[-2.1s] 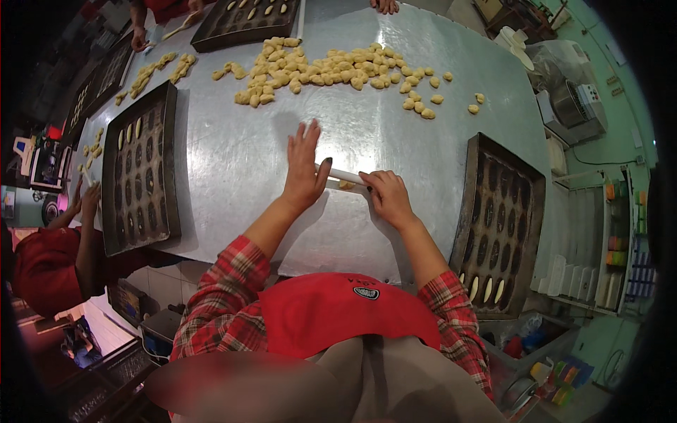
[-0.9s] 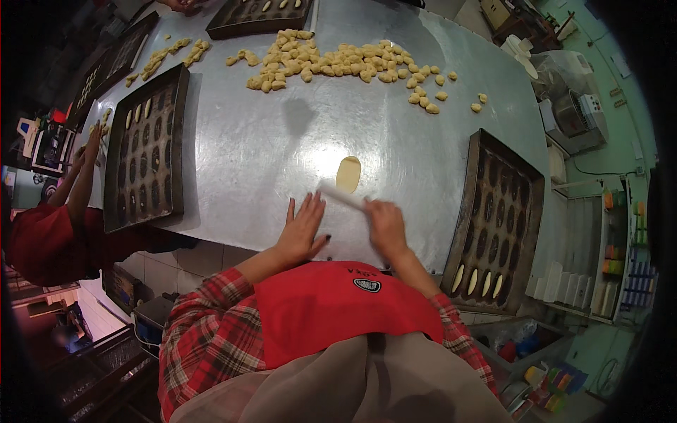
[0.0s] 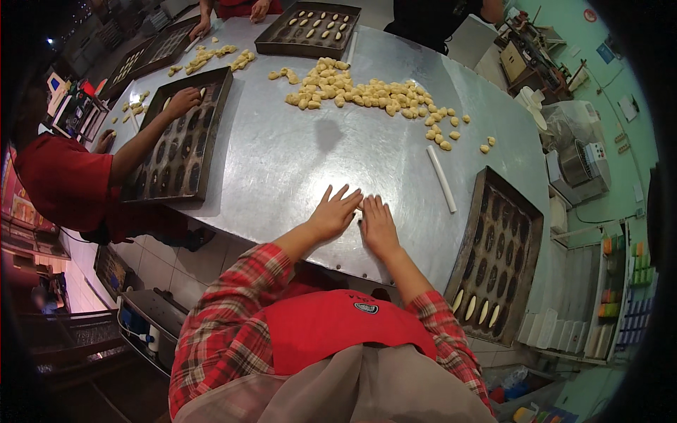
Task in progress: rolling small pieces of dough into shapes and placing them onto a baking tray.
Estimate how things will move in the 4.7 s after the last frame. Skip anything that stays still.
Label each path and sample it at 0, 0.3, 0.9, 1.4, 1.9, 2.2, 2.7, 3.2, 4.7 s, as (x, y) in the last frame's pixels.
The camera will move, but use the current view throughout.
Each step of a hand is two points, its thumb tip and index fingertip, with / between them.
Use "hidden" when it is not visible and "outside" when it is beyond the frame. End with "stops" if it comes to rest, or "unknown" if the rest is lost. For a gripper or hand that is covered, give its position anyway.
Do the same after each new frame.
white rolling pin: (442, 179) (442, 179) (442, 179) (442, 179) (442, 179) (442, 179) (442, 179) (442, 179) (376, 152)
small dough piece: (360, 205) (358, 210) (358, 210) (358, 210) (452, 230) (514, 307) (504, 317) stops
left hand: (351, 214)/(360, 196) (287, 211)/(279, 185) (290, 208)/(281, 188) unknown
right hand: (363, 221)/(367, 199) (368, 184)/(366, 174) (335, 181)/(346, 159) (346, 180)/(347, 170) (458, 228)/(453, 220) (509, 306)/(515, 305) (504, 316)/(507, 315) (511, 297)/(521, 294) (390, 192)/(382, 177)

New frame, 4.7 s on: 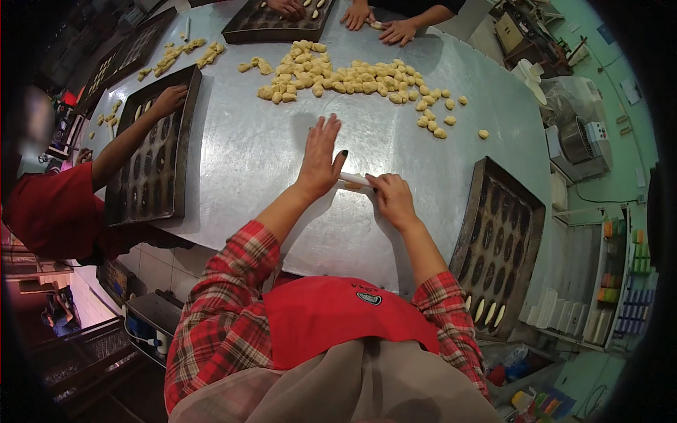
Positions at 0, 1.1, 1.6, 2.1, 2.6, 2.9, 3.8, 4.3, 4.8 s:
white rolling pin: (351, 179) (350, 235) (424, 185) stops
small dough piece: (352, 186) (352, 186) (348, 196) (340, 216) (337, 244) (337, 235) (338, 209) (409, 218) (474, 257)
left hand: (343, 153)/(337, 121) (328, 253)/(326, 216) (335, 195)/(347, 177) (316, 237)/(330, 212) (279, 213)/(274, 192) stops
right hand: (378, 192)/(369, 177) (365, 239)/(360, 223) (346, 200)/(352, 181) (347, 233)/(346, 212) (295, 264)/(295, 231) (298, 202)/(310, 171) (335, 178)/(337, 169) (416, 210)/(401, 203) (479, 253)/(478, 249)

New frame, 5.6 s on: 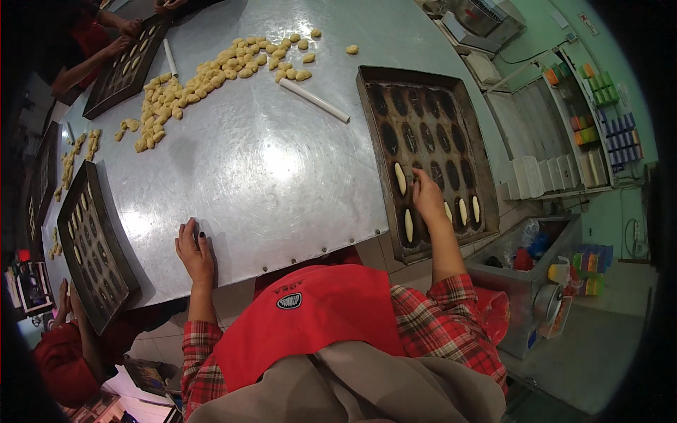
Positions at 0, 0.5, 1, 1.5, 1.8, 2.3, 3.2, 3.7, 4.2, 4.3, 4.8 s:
white rolling pin: (315, 99) (313, 99) (307, 105) (306, 102) (270, 120) (244, 187) (231, 249) (191, 196) stops
small dough piece: hidden hidden hidden (257, 161) (268, 187) (268, 187) (268, 187) (269, 196) (274, 208) (273, 214) hidden
right hand: (415, 183)/(413, 168) (347, 122)/(342, 105) (325, 115)/(323, 103) (325, 116)/(321, 101) (300, 129)/(290, 117) (267, 167)/(259, 157) (296, 220)/(280, 209) (274, 198)/(263, 184) (289, 238)/(276, 221) (286, 229)/(274, 211) (241, 248)/(227, 218)

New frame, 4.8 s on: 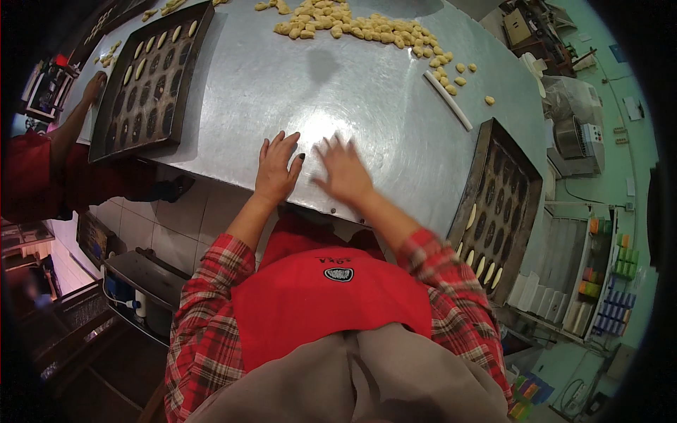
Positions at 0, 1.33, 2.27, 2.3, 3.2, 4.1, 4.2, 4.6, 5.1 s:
white rolling pin: (449, 99) (449, 99) (449, 99) (449, 99) (449, 99) (483, 67) (481, 69) (455, 70) (387, 107)
small dough piece: hidden (361, 146) (485, 227) stops
small dough piece: hidden hidden hidden hidden hidden (411, 41) (411, 53) (372, 127) (367, 130)
left hand: (297, 159)/(297, 135) (298, 159)/(300, 143) (291, 161)/(299, 145) (291, 161)/(299, 146) (316, 151)/(325, 135) (416, 41)/(416, 37) (411, 54)/(415, 50) (372, 149)/(377, 116) (371, 97)/(373, 73)
right hand: (313, 178)/(319, 145) (362, 112)/(369, 100) (482, 228)/(489, 226) (479, 228)/(487, 226) (502, 178)/(503, 170) (452, 125)/(459, 117) (450, 126)/(456, 117) (432, 120)/(437, 105) (386, 127)/(381, 116)

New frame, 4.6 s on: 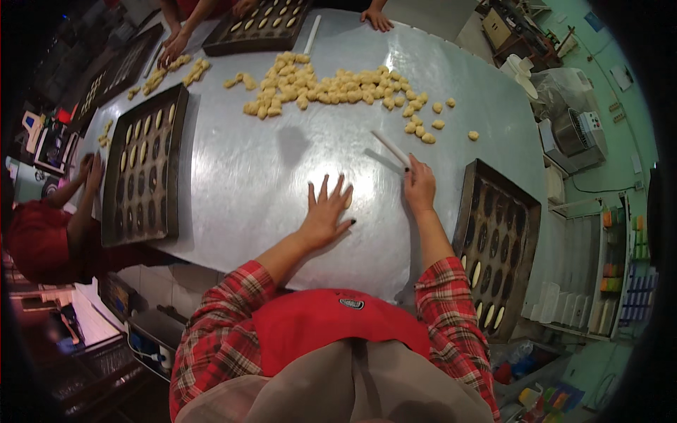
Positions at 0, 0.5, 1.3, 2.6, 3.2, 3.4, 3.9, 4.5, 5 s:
white rolling pin: (397, 153) (344, 197) (349, 220) (341, 214) (338, 212) (338, 220) (337, 217) (339, 254) (413, 183)
small dough piece: (347, 199) (342, 203) (342, 202) (340, 216) stops
left hand: (350, 222)/(349, 188) (341, 167)/(339, 142) (329, 223)/(330, 204) (318, 203)/(315, 175) (324, 187)/(323, 167) (325, 203)/(327, 181) (325, 199)/(325, 175) (325, 265)/(321, 235) (337, 223)/(335, 196)
right hand: (409, 174)/(412, 157) (360, 196)/(354, 186) (351, 206)/(345, 191) (359, 220)/(353, 206) (351, 194)/(348, 176) (351, 210)/(351, 187) (338, 198)/(342, 170) (349, 255)/(352, 233) (350, 216)/(347, 200)

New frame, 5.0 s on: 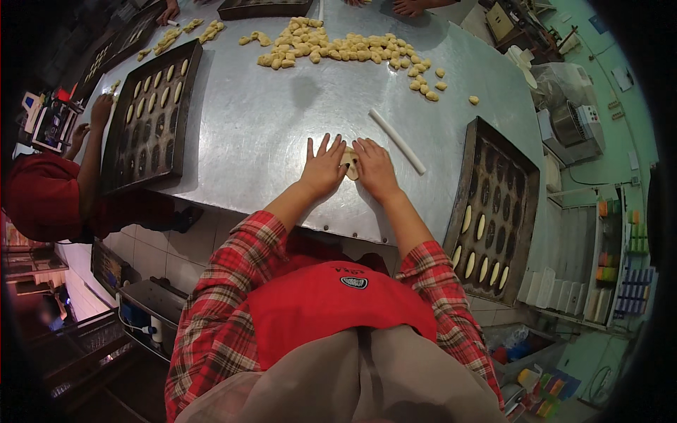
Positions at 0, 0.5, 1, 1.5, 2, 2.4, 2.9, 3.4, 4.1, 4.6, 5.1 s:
white rolling pin: (398, 141) (398, 141) (398, 141) (398, 141) (398, 141) (398, 141) (398, 141) (398, 141) (398, 141) (398, 141) (413, 123)
small dough piece: (350, 163) (347, 171) hidden hidden hidden (348, 176) (340, 179) (372, 176) (492, 228) stops
left hand: (344, 167)/(342, 142) (340, 184)/(342, 157) (293, 177)/(289, 150) (291, 176)/(288, 156) (292, 175)/(290, 159) (289, 176)/(289, 160) (287, 176)/(290, 157) (285, 176)/(288, 160) (277, 177)/(285, 162) (278, 177)/(287, 161) (338, 81)/(345, 68)
right hand: (357, 160)/(355, 145) (355, 176)/(353, 155) (322, 170)/(324, 145) (307, 174)/(318, 144) (318, 200)/(321, 170) (347, 150)/(349, 143) (344, 174)/(345, 175) (372, 169)/(365, 167) (486, 230)/(491, 224) (499, 226)/(498, 223) (411, 145)/(421, 130)

